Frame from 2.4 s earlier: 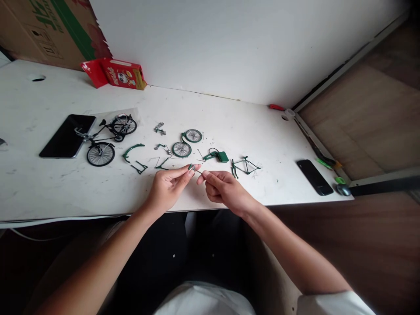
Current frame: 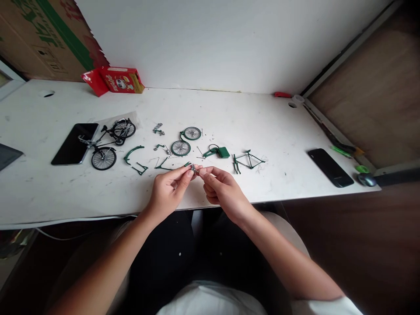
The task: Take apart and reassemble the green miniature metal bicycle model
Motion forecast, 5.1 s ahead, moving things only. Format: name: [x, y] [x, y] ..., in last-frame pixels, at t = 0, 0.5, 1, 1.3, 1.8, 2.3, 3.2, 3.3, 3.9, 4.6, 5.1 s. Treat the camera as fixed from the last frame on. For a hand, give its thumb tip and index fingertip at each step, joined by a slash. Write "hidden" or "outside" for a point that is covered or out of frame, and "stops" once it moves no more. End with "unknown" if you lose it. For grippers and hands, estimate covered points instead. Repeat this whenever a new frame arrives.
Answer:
miniature silver and green handlebar: [193, 169] [188, 167] [192, 171] [193, 171] [195, 173] [195, 173] [195, 176] [196, 178] [195, 174] [197, 179] [196, 175]
small black screwdriver: [203, 171] [222, 155] [220, 160] [217, 165] [211, 172] [209, 174] [211, 181] [211, 182] [206, 179] stops
left hand: [194, 173]/[199, 166] [186, 164]/[195, 164] [190, 168]/[199, 170] [190, 168]/[200, 170] [192, 171]/[201, 173] [195, 172]/[201, 170] [199, 182]/[201, 170] [199, 183]/[201, 170] [198, 180]/[203, 170] [195, 183]/[205, 171] [199, 182]/[206, 172]
right hand: [200, 169]/[200, 176] [222, 162]/[223, 159] [218, 162]/[222, 156] [227, 161]/[223, 160] [220, 170]/[211, 169] [216, 181]/[205, 173] [214, 181]/[211, 188] [214, 177]/[210, 191] [210, 185]/[205, 181] [208, 178]/[204, 188] [209, 184]/[207, 183]

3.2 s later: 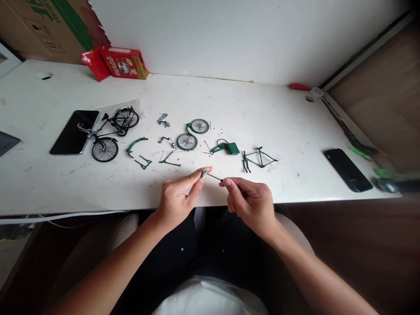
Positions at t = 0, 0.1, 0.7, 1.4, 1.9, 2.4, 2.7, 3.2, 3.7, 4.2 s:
miniature silver and green handlebar: [203, 174] [205, 176] [204, 172] [206, 177] [204, 173] [205, 178] [209, 181] [205, 176] [201, 178] [202, 173]
left hand: [208, 181]/[210, 168] [207, 182]/[211, 168] [207, 179]/[213, 168] [203, 182]/[215, 169] [208, 181]/[216, 170] [202, 183]/[214, 168] [205, 185]/[218, 171] [209, 184]/[218, 173] [204, 184]/[215, 171] [205, 183]/[213, 169]
right hand: [225, 181]/[220, 188] [226, 177]/[219, 191] [219, 184]/[214, 180] [218, 178]/[213, 188] [218, 183]/[216, 182] [215, 180]/[217, 188] [218, 181]/[218, 189] [223, 187]/[214, 182] [213, 183]/[215, 189] [266, 173]/[261, 192]

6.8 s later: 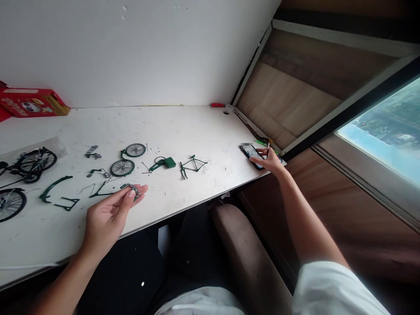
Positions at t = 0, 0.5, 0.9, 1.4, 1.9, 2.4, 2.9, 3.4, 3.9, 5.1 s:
small black screwdriver: [268, 149] [266, 148] [271, 150] [271, 151] [271, 148] [271, 149] [267, 150] [266, 148] [266, 150] [145, 173]
left hand: [137, 191]/[138, 187] [137, 191]/[140, 187] [137, 191]/[139, 187] [136, 191]/[139, 187] [136, 190]/[139, 186] [136, 191]/[140, 187] [135, 192]/[139, 186] [135, 192]/[139, 187] [136, 192]/[140, 187] [128, 188]/[138, 184]
right hand: [250, 158]/[264, 154] [250, 158]/[261, 153] [256, 153]/[268, 154] [256, 154]/[269, 154] [260, 150]/[265, 154] [258, 151]/[267, 155] [249, 158]/[259, 153] [250, 158]/[258, 152] [249, 159]/[257, 152] [147, 173]/[149, 171]

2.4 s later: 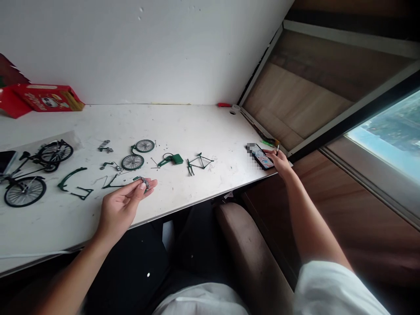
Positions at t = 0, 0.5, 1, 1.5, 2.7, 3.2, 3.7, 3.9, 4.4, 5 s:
miniature silver and green handlebar: [144, 183] [144, 183] [145, 184] [145, 184] [139, 182] [139, 183] [141, 185] [137, 183] [134, 181] [135, 186]
small black screwdriver: [278, 150] [273, 150] [273, 149] [272, 150] [156, 166] [156, 178] [156, 179] [156, 178] [153, 181] [151, 186]
left hand: [147, 184]/[150, 181] [146, 184]/[149, 179] [146, 185]/[149, 180] [147, 185]/[150, 181] [140, 181]/[148, 177] [144, 181]/[148, 178] [145, 185]/[148, 179] [143, 183]/[148, 178] [139, 181]/[146, 178] [138, 183]/[143, 179]
right hand: [265, 152]/[274, 155] [255, 158]/[266, 153] [255, 158]/[264, 153] [255, 159]/[263, 152] [158, 166]/[160, 165] [170, 175]/[164, 176] [168, 176]/[163, 176] [168, 176]/[161, 175] [161, 185]/[151, 178] [157, 191]/[154, 190]

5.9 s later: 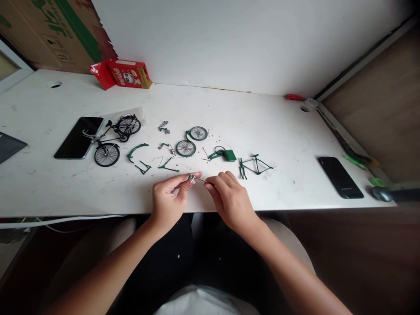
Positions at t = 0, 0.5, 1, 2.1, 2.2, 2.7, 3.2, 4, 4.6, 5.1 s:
miniature silver and green handlebar: [192, 179] [191, 182] [194, 187] [195, 175] [196, 174] [180, 173] [175, 174] [160, 173] [164, 173] [165, 177]
small black screwdriver: [205, 182] [203, 186] [206, 189] [260, 150] [266, 147] [259, 152] stops
green miniature bicycle frame: [255, 165] [255, 165] [255, 165] [255, 165] [255, 165] [255, 165] [260, 163] [188, 169] [192, 172] [193, 170]
left hand: [194, 178]/[199, 173] [191, 180]/[200, 174] [189, 183]/[204, 175] [197, 177]/[196, 171] [199, 177]/[195, 174] [183, 174]/[183, 171] [177, 176]/[181, 175] [161, 174]/[167, 171] [163, 176]/[172, 175] [165, 176]/[172, 177]
right hand: [208, 185]/[206, 188] [205, 187]/[201, 199] [209, 183]/[206, 201] [256, 147]/[253, 152] [258, 145]/[260, 150] [255, 170]/[259, 161] [262, 172]/[262, 170] [197, 179]/[188, 174] [201, 182]/[191, 177] [203, 182]/[194, 176]

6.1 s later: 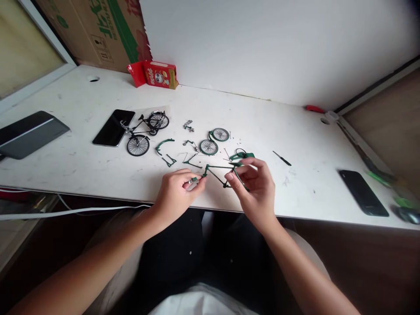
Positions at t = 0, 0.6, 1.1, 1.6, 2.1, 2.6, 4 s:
miniature silver and green handlebar: [192, 182] [193, 185] [197, 189] [205, 178] [210, 179] [212, 183] [211, 183]
green miniature bicycle frame: [222, 174] [214, 190] [225, 196] [245, 180] [245, 191] [234, 211] [234, 213]
left hand: [204, 178]/[200, 186] [203, 179]/[203, 188] [206, 184]/[205, 193] [211, 181]/[217, 186] [216, 182]/[216, 178] [217, 188]/[212, 182] [213, 186]/[213, 180]
right hand: [226, 176]/[235, 164] [212, 211]/[208, 168] [209, 198]/[209, 176] [222, 176]/[222, 172] [227, 189]/[221, 183] [228, 191]/[215, 187] [227, 190]/[217, 186]

